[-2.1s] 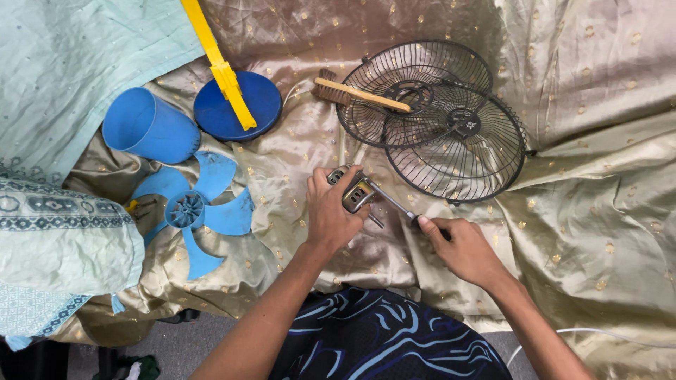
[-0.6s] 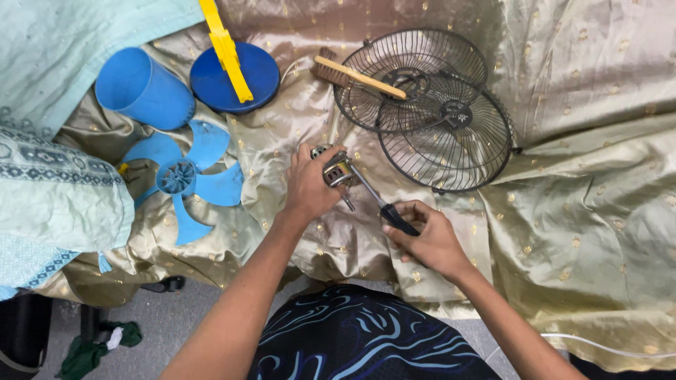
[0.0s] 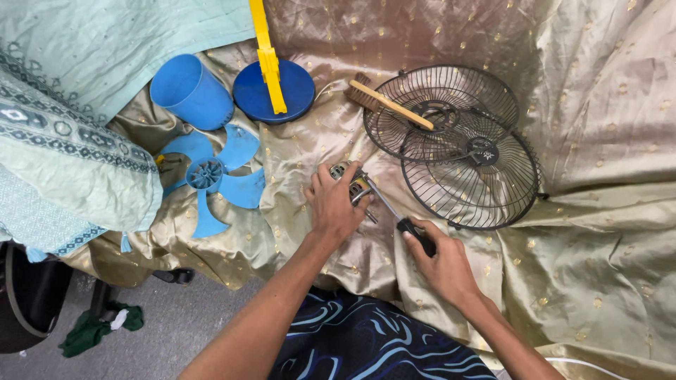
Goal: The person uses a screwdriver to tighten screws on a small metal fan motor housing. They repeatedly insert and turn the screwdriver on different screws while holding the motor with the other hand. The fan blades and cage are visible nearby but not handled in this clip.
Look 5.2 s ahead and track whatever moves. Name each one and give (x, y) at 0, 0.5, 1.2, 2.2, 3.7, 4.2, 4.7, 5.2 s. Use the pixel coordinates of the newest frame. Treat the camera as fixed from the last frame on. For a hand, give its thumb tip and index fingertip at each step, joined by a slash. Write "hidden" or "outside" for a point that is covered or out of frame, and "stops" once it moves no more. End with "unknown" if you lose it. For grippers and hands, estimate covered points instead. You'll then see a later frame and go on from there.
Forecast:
black-handled screwdriver: (402, 222) (406, 219) (399, 211) (403, 207) (391, 194) hidden hidden hidden
long metal screw: hidden hidden hidden hidden hidden (328, 177) (328, 175) (337, 206)
left hand: (369, 200)/(356, 163) (370, 200)/(358, 165) (364, 200)/(353, 161) (362, 201)/(355, 164) (309, 192)/(309, 173) (317, 192)/(321, 180) (327, 183)/(320, 183) (322, 180)/(315, 182)
right hand: (408, 239)/(414, 222) (421, 230)/(413, 228) (403, 228)/(403, 221) (405, 224)/(417, 209) (399, 208)/(402, 174) (353, 218)/(363, 170) (367, 210)/(376, 168) (358, 201)/(357, 174)

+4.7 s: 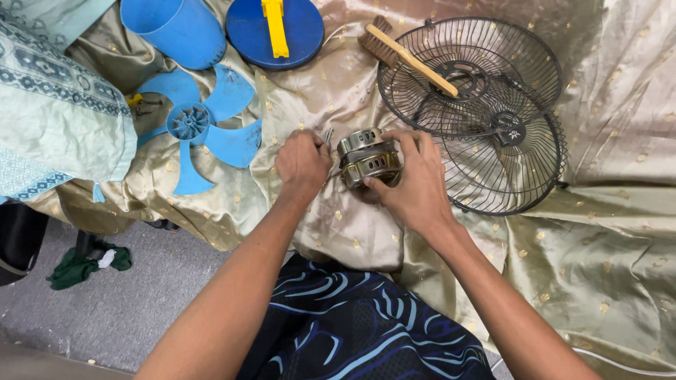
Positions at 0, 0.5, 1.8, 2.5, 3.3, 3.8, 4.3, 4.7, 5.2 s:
metal fan motor: (369, 158) (364, 158) (369, 165) (367, 149) (378, 153) (381, 161) (387, 165) (392, 166) (393, 164)
long metal screw: (326, 137) (334, 173) hidden (383, 172) (394, 162) (400, 164) hidden hidden hidden
left hand: (325, 146)/(318, 145) (320, 143)/(311, 144) (364, 187)/(351, 153) (367, 181)/(354, 127) (376, 181)/(374, 122) (387, 186)/(390, 130) (381, 186)/(395, 135) (382, 185)/(397, 132) (378, 187)/(407, 137)
right hand: (369, 184)/(385, 136) (361, 175)/(363, 142) (385, 177)/(389, 172) (386, 188)/(393, 178) (398, 176)/(407, 169) (399, 188)/(409, 152) (402, 190)/(414, 158) (409, 179)/(418, 171) (411, 176)/(417, 176)

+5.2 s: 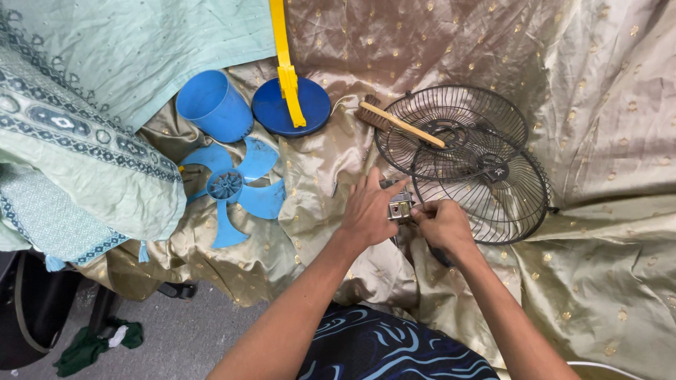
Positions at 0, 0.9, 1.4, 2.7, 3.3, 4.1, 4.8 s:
metal fan motor: (398, 204) (397, 203) (396, 203) (390, 201) (381, 208) stops
left hand: (388, 223)/(407, 179) (395, 222)/(404, 191) (397, 223)/(403, 188) (404, 216)/(401, 188) (391, 234)/(379, 191) (381, 246)/(365, 199) (386, 234)/(383, 214)
right hand: (415, 213)/(420, 213) (410, 214)/(409, 218) (407, 211)/(411, 208) (406, 212)/(409, 214) (397, 218)/(400, 217) (388, 235)/(394, 231) (395, 238)/(400, 238)

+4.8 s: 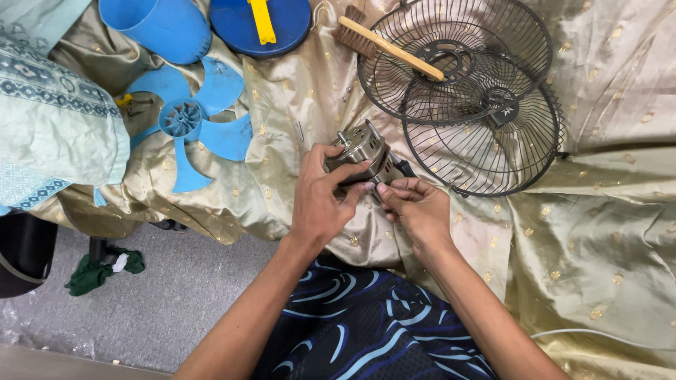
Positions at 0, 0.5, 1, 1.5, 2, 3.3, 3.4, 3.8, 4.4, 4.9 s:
metal fan motor: (360, 158) (355, 145) (352, 139) (350, 144) (347, 141) (362, 141) (362, 139) (367, 142) (368, 152) (370, 152)
left hand: (368, 188)/(366, 163) (365, 157)/(359, 134) (354, 133)/(346, 120) (345, 126)/(342, 114) (347, 126)/(343, 114) (345, 129)/(358, 115) (346, 128)/(359, 115) (375, 175)/(364, 115) (354, 175)/(364, 132) (353, 182)/(370, 143)
right hand: (383, 188)/(389, 187) (377, 157)/(387, 159) (371, 131)/(378, 119) (361, 135)/(366, 125) (368, 132)/(386, 119) (382, 134)/(388, 114) (381, 136)/(390, 113) (389, 133)/(391, 120) (385, 157)/(392, 144) (387, 164)/(389, 161)

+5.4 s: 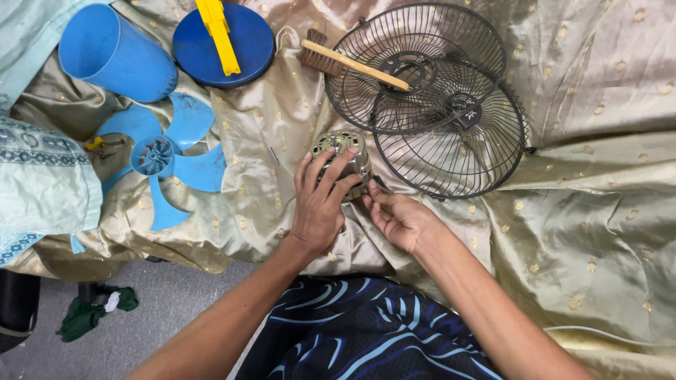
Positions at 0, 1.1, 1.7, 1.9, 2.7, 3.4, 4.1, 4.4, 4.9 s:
metal fan motor: (342, 161) (334, 164) (336, 166) (334, 166) (342, 162) (346, 171) (334, 172) (333, 174) (335, 182)
left hand: (337, 198)/(355, 178) (336, 200)/(343, 176) (333, 199)/(344, 174) (331, 198)/(344, 173) (357, 189)/(356, 148) (360, 176)/(356, 160) (349, 180)/(330, 164) (349, 181)/(331, 166) (350, 190)/(333, 171)
right hand: (373, 188)/(369, 187) (358, 186)/(360, 176) (362, 183)/(391, 178) (359, 178)/(386, 175) (400, 159)/(384, 160) (375, 171)/(378, 169) (318, 118)/(319, 116) (314, 113)/(315, 109) (322, 116)/(319, 112)

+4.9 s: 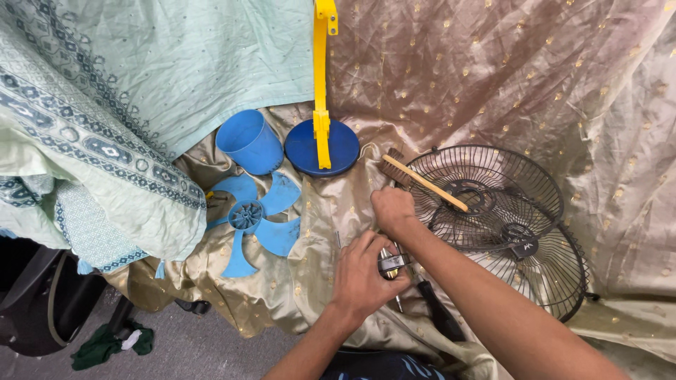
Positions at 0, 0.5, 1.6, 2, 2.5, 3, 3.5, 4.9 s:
metal fan motor: (390, 262) (387, 263) (407, 264) stops
left hand: (401, 272)/(390, 253) (395, 274)/(386, 254) (414, 287)/(413, 267) (417, 286)/(414, 268) (416, 286)/(415, 271) stops
right hand: (384, 207)/(381, 204) (380, 209)/(377, 207) (425, 263)/(426, 255) (425, 264)/(424, 258) (423, 263)/(431, 255) (419, 262)/(421, 256) (425, 267)/(424, 261) (428, 263)/(430, 254)

